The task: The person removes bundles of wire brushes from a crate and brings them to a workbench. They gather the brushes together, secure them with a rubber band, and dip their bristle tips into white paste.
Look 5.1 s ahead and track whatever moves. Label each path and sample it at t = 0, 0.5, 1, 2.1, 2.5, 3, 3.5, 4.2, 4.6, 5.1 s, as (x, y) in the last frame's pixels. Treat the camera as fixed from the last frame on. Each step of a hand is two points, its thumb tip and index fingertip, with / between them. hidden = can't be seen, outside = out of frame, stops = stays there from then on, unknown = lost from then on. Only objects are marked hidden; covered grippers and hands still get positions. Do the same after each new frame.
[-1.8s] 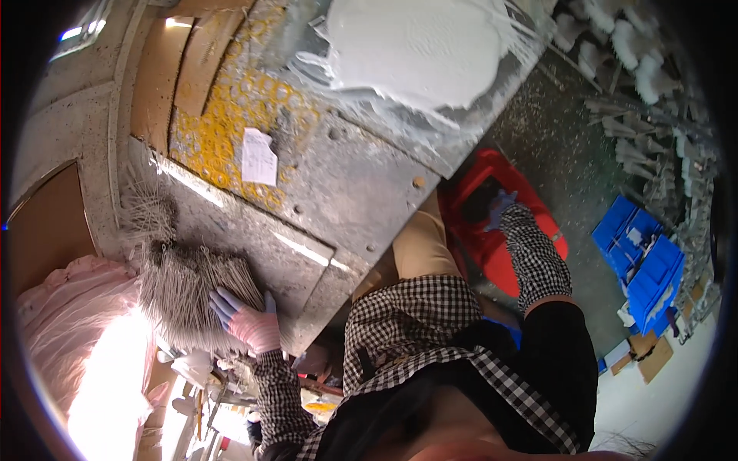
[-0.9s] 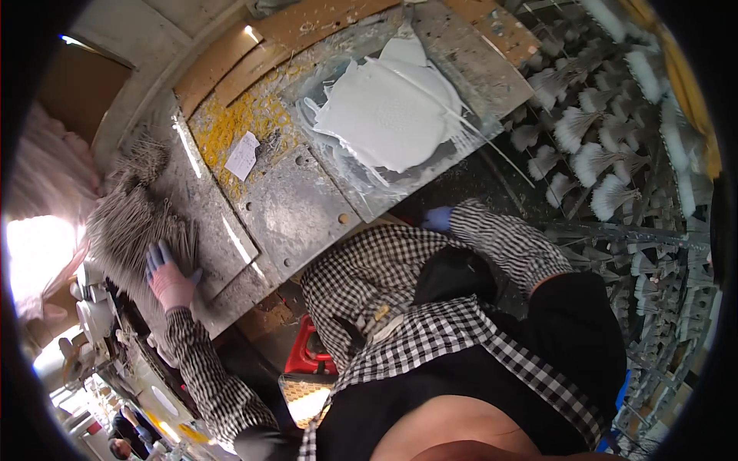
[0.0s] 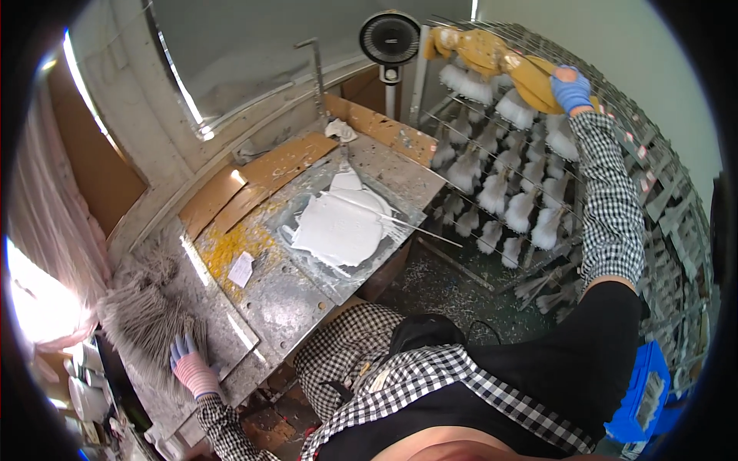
paste-coated spreading rod: (390, 219) (390, 219) (390, 219) (390, 219) (368, 216) (367, 221) (362, 242) (354, 249) (340, 266) (366, 240)
long thin metal rod: (542, 69) (437, 108) (183, 199) (111, 188) (148, 195) hidden hidden hidden hidden hidden
left hand: (219, 367)/(185, 335) (209, 327)/(170, 310) (153, 340)/(148, 334) (85, 243)/(77, 238) (289, 303)/(285, 291) (298, 304)/(295, 297) stops
right hand: (558, 73)/(559, 75) (455, 133)/(444, 113) (265, 89)/(251, 85) (302, 156)/(296, 145) (421, 235)/(424, 230) (426, 246)/(425, 245) (417, 263)/(415, 264) (412, 273)/(411, 274) (403, 283)/(401, 285) (412, 259)/(412, 261)

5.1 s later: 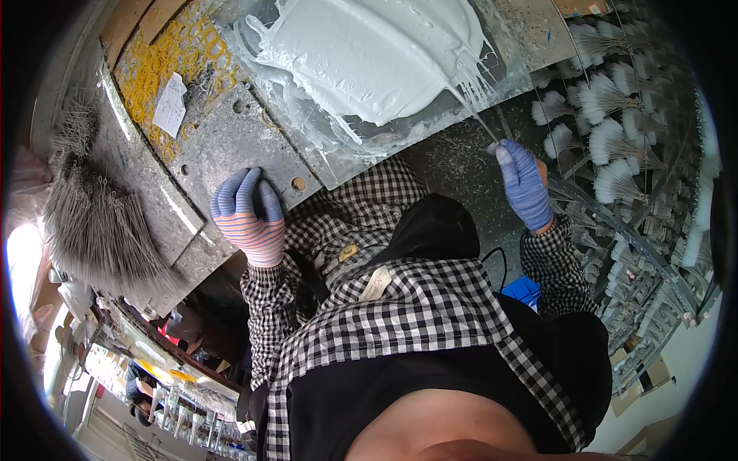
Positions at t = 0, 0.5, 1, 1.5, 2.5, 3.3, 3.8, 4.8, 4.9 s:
bundle of wire brushes: hidden hidden (122, 272) (141, 292) (183, 289) (223, 331) (173, 347) (131, 261) (132, 267)
paste-coated spreading rod: (432, 69) (436, 21) (298, 140) stops
left hand: (264, 182)/(258, 171) (234, 230)/(216, 216) (140, 268)/(105, 267) (139, 283)/(123, 276) (188, 287)/(170, 279) (235, 335)/(217, 307) (167, 356)/(143, 314) (148, 263)/(124, 245) (149, 268)/(125, 251)
right hand: (502, 150)/(495, 147) (527, 149)/(527, 138) (225, 258)/(217, 233) (119, 277)/(115, 274) (131, 241)/(128, 241) (152, 332)/(146, 313) (253, 325)/(236, 332) (85, 340)/(73, 335) (77, 358)/(60, 349)

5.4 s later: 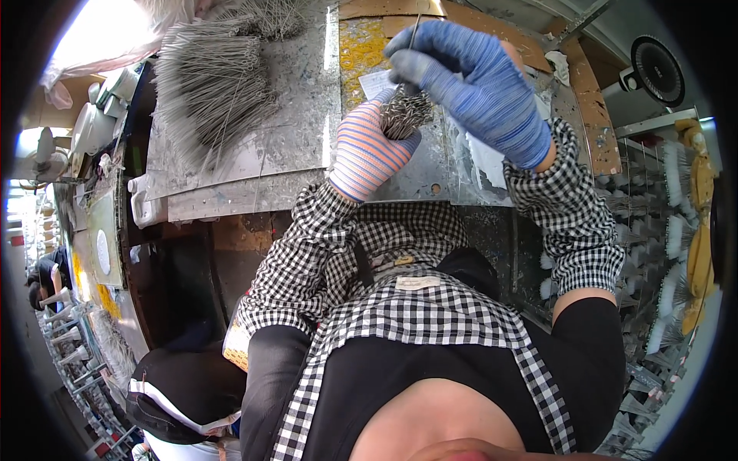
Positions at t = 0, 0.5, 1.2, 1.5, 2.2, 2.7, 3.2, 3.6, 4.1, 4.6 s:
bundle of wire brushes: (401, 119) (409, 127) (363, 212) (362, 245) (356, 274) (400, 215) (346, 278) (348, 145) (418, 165) (406, 173)
left hand: (417, 132)/(411, 109) (417, 138)/(414, 111) (394, 212)/(390, 196) (377, 249)/(373, 228) (376, 303)/(363, 263) (441, 238)/(434, 212) (392, 247)/(390, 218) (383, 142)/(369, 128) (400, 188)/(397, 135) (404, 230)/(400, 196)
right hand: (406, 70)/(392, 55) (483, 14)/outside (412, 165)/(404, 158) (399, 192)/(390, 193) (422, 258)/(408, 242) (294, 366)/(260, 315) (301, 340)/(269, 264) (366, 213)/(373, 127) (403, 189)/(405, 151) (397, 244)/(400, 188)

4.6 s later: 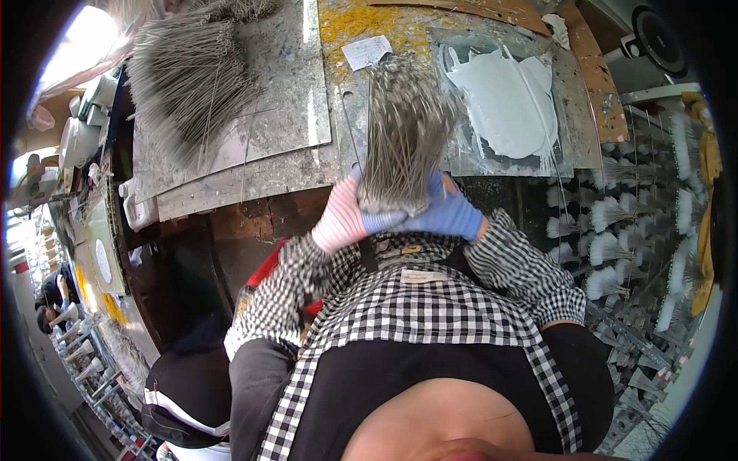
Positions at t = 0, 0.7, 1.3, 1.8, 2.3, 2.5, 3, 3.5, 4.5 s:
bundle of wire brushes: (401, 144) (435, 164) (391, 163) (387, 167) (387, 186) (376, 208) (405, 90) (393, 77) (417, 147)
left hand: (402, 209)/(395, 170) (304, 230)/(301, 232) (401, 216)/(406, 204) (423, 245)/(417, 222) (407, 251)/(403, 211) (369, 217)/(383, 143) (453, 102)/(432, 41) (428, 78)/(421, 50) (364, 64)/(375, 64)
right hand: (396, 225)/(396, 162) (472, 218)/(471, 189) (390, 218)/(390, 200) (389, 224)/(386, 202) (402, 250)/(403, 221) (401, 261)/(391, 230) (385, 150)/(401, 91) (427, 101)/(414, 53) (324, 130)/(269, 85)

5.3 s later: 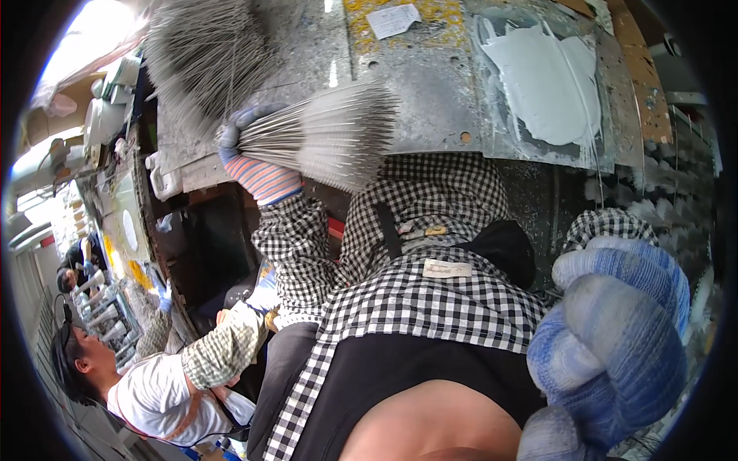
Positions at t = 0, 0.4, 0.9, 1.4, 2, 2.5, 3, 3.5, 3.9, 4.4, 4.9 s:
bundle of wire brushes: (314, 136) (355, 91) (392, 82) (398, 187) (417, 171) (410, 207) (430, 73) (442, 61) (448, 97) hidden hidden
left hand: (235, 124)/(235, 127) (383, 88)/(368, 53) (438, 101)/(420, 67) (442, 215)/(410, 168) (436, 216)/(433, 197) (439, 225)/(421, 148) (482, 66)/(446, 10) (478, 57)/(460, 17) (442, 84)/(454, 59) (450, 73)/(477, 56) (555, 70)/(572, 68)
right hand: (561, 301)/(570, 268) (395, 159)/(417, 56) (406, 150)/(413, 78) (425, 264)/(434, 173) (420, 247)/(415, 211) (422, 253)/(412, 210) (398, 114)/(411, 74) (394, 107)/(413, 49) (386, 117)/(385, 72) (391, 103)/(394, 74) (467, 99)/(472, 67)

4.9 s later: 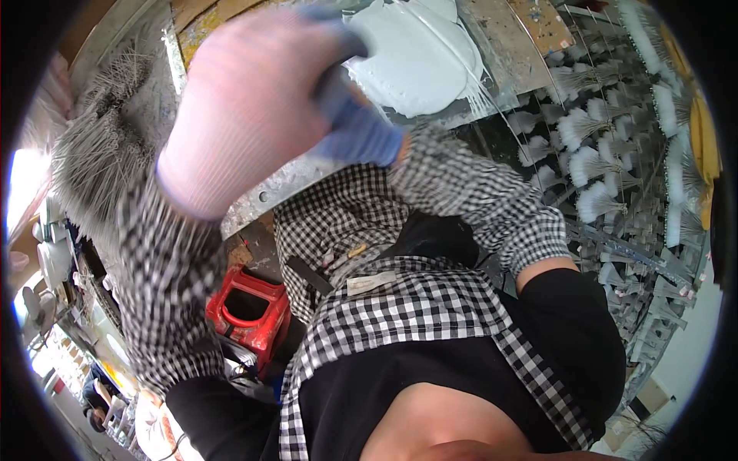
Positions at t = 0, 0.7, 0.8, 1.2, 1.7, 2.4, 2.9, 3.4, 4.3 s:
bundle of wire brushes: hidden (422, 57) (421, 59) (423, 59) hidden hidden (506, 49) (222, 145) (87, 155)
left hand: (323, 69)/(349, 47) (453, 22)/(448, 11) (454, 26)/(450, 16) (459, 34)/(456, 21) (456, 45)/(458, 26) (465, 41)/(481, 19) unknown
right hand: (290, 140)/(277, 108) (389, 63)/(403, 31) (387, 63)/(402, 34) (385, 65)/(401, 35) (378, 66)/(394, 32) (379, 74)/(406, 38) (385, 54)/(395, 14) (260, 75)/(252, 53) (92, 124)/(70, 157)

